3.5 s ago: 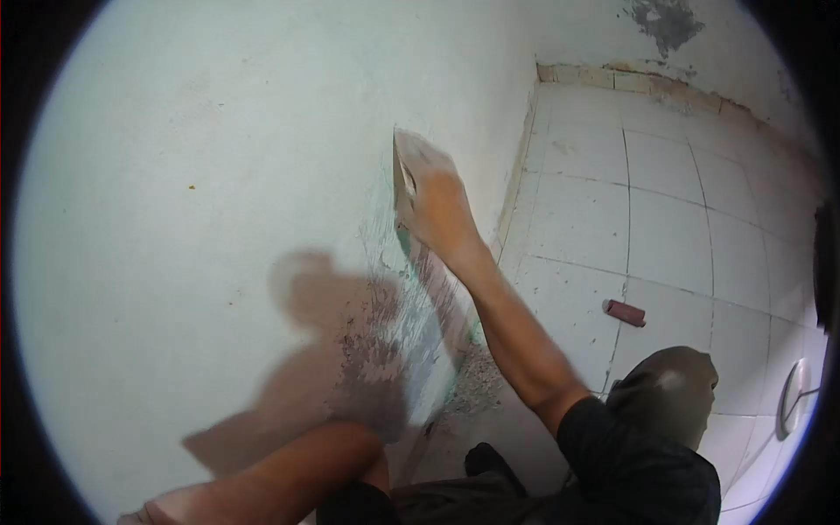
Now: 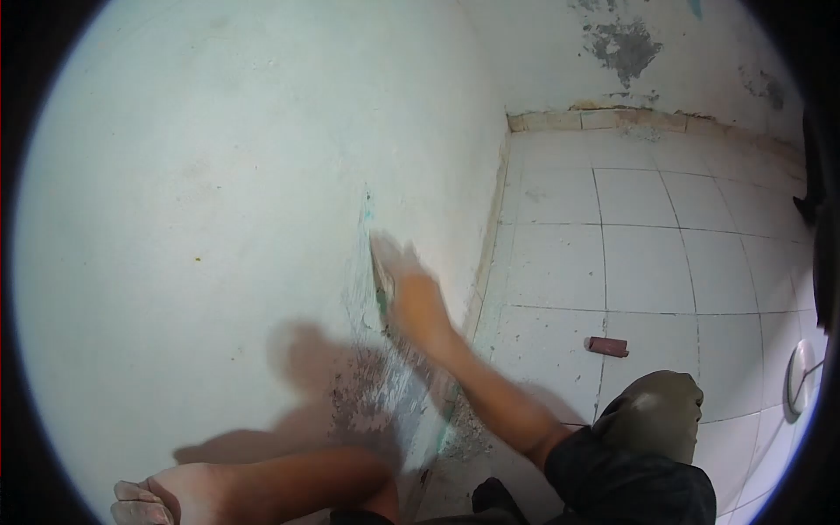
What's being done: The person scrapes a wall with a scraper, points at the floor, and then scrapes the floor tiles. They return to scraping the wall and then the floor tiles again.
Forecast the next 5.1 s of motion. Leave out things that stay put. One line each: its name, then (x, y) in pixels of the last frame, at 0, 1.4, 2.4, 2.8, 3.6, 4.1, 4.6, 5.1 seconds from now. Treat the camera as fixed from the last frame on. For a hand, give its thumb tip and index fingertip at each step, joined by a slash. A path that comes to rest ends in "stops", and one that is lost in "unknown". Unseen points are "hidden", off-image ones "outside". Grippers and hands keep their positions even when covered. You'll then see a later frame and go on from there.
flat metal scraper: (381, 278) (599, 247) (582, 242) (580, 241) (580, 241) (575, 244) (551, 251) (552, 252)
right hand: (393, 287)/(380, 233) (591, 244)/(592, 242) (576, 245)/(584, 241) (576, 242)/(578, 238) (582, 242)/(580, 239) (566, 251)/(569, 244) (551, 258)/(554, 255) (551, 262)/(555, 257)

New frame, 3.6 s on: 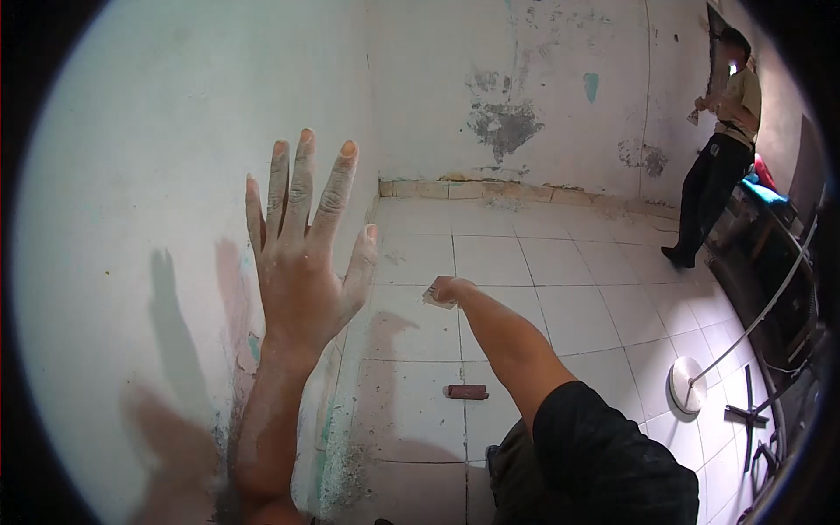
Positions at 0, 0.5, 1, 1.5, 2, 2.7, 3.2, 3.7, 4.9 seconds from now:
flat metal scraper: (434, 299) (430, 302) (407, 308) (408, 310) (404, 312) (406, 310) (405, 310) (411, 304) (408, 300)
left hand: (348, 232)/(349, 149) (338, 229)/(342, 172) (344, 258)/(346, 206) (343, 251)/(349, 196) (348, 265)/(350, 211) (382, 289)/(398, 237) (407, 264)/(420, 198) (371, 214)/(374, 175) (126, 244)/(121, 203)
right hand: (436, 300)/(435, 298) (421, 308)/(424, 302) (406, 314)/(410, 312) (407, 318)/(410, 314) (404, 318)/(408, 316) (409, 316)/(412, 314) (408, 316)/(411, 314) (410, 308)/(415, 305) (409, 308)/(412, 304)

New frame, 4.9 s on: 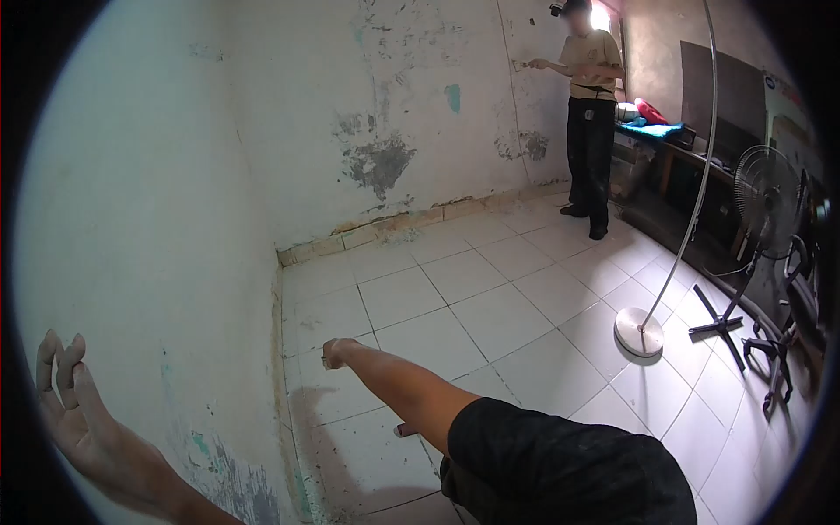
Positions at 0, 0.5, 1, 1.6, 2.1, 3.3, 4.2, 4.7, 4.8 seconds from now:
flat metal scraper: (327, 360) (326, 364) (324, 362) (315, 365) (326, 361) (329, 356) (303, 370) stops
left hand: (68, 373)/(56, 341) (75, 350)/(61, 297) (205, 288)/(175, 254) (179, 307)/(154, 257) (173, 295)/(132, 263) (264, 340)/(265, 257) (208, 329)/(219, 262) (223, 336)/(232, 290) (225, 336)/(235, 294)
right hand: (330, 367)/(333, 362) (328, 369)/(331, 365) (330, 365)/(325, 360) (321, 367)/(321, 364) (319, 374)/(313, 368) (330, 373)/(322, 367) (316, 378)/(309, 373) (320, 373)/(315, 369) (322, 373)/(318, 369)

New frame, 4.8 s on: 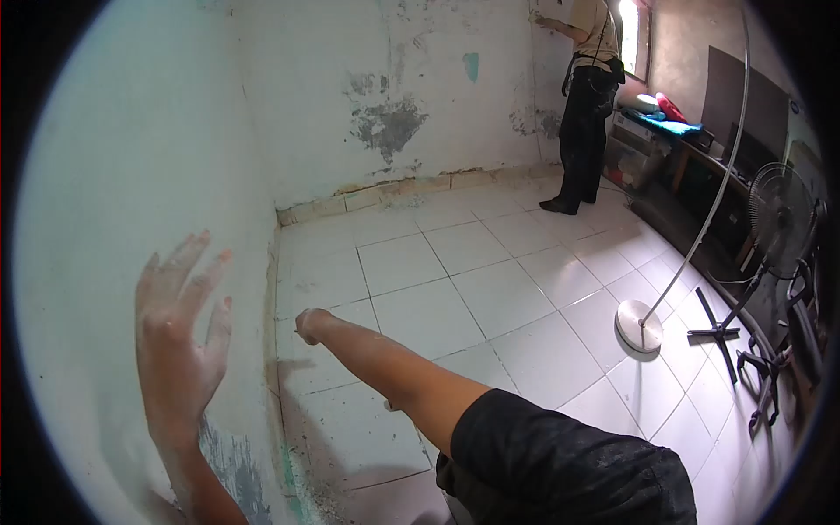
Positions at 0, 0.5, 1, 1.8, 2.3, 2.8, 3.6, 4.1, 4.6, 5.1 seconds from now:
flat metal scraper: (299, 331) (299, 333) (205, 428) (202, 449) (194, 425) (190, 435) (164, 346) (158, 349) (173, 406) (156, 351)
left hand: (205, 300)/(217, 252) (180, 314)/(211, 263) unknown
right hand: (314, 340)/(310, 335) (307, 339)/(305, 336) (220, 432)/(191, 390) (216, 465)/(199, 423) (208, 440)/(190, 396) (208, 458)/(181, 415) (171, 364)/(160, 318) (171, 370)/(155, 321) (187, 410)/(160, 364) (165, 355)/(154, 316)

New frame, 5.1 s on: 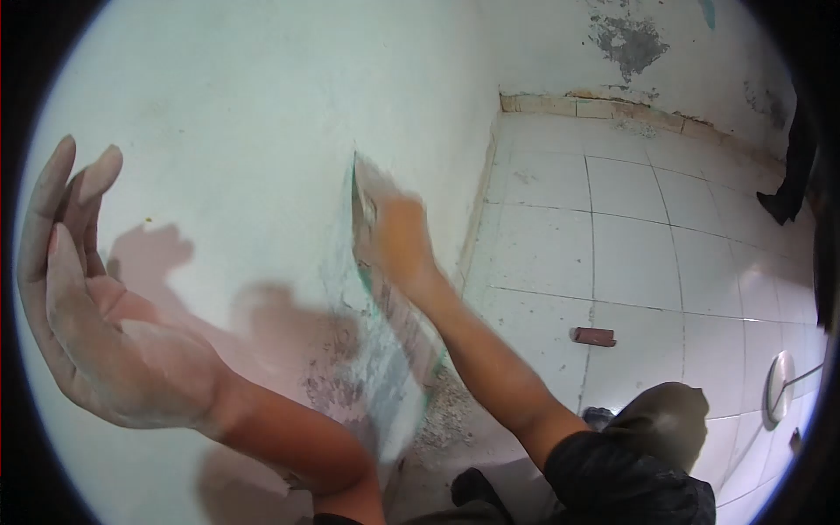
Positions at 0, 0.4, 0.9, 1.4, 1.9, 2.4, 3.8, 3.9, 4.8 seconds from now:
flat metal scraper: (361, 203) (361, 188) (375, 190) (365, 192) (378, 223) (369, 200) (369, 190) (367, 272) (370, 223)
left hand: (48, 253)/(73, 156) (50, 205)/(82, 103) unknown
right hand: (372, 209)/(370, 161) (372, 212)/(368, 168) (385, 199)/(372, 158) (374, 212)/(369, 156) (382, 229)/(381, 178) (373, 214)/(370, 164) (372, 209)/(366, 145) (374, 287)/(360, 225) (378, 235)/(366, 183)

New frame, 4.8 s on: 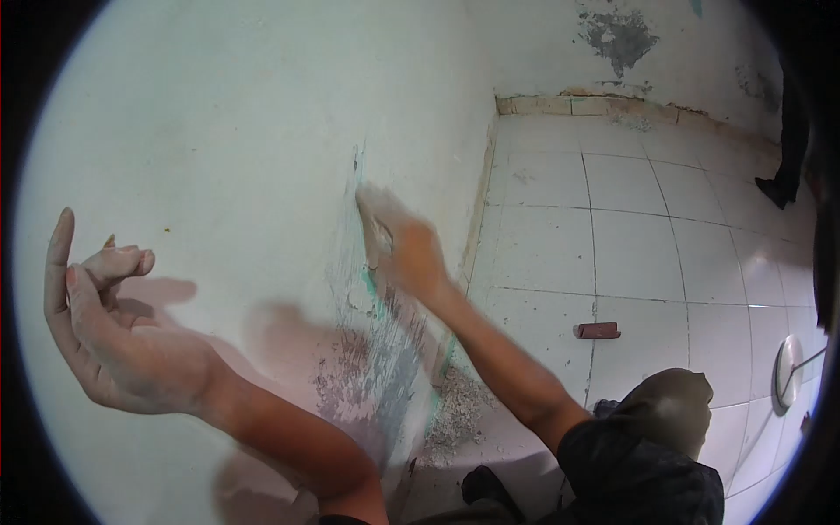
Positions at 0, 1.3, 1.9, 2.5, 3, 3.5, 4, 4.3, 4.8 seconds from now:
flat metal scraper: (371, 228) (365, 195) (377, 181) (377, 240) (373, 216) (373, 242) (371, 245) (374, 156) (366, 191)
left hand: (82, 279)/(108, 238) (50, 283)/(75, 223) (42, 273)/(64, 199) (89, 229)/(97, 165) (100, 231)/(110, 177) (121, 222)/(140, 168) (121, 231)/(145, 185) (115, 249)/(125, 195) (129, 225)/(146, 175)
right hand: (380, 239)/(366, 191) (375, 208)/(366, 176) (381, 205)/(372, 168) (386, 253)/(372, 205) (385, 240)/(374, 187) (382, 254)/(372, 206) (380, 256)/(370, 210) (381, 171)/(376, 132) (375, 208)/(369, 157)

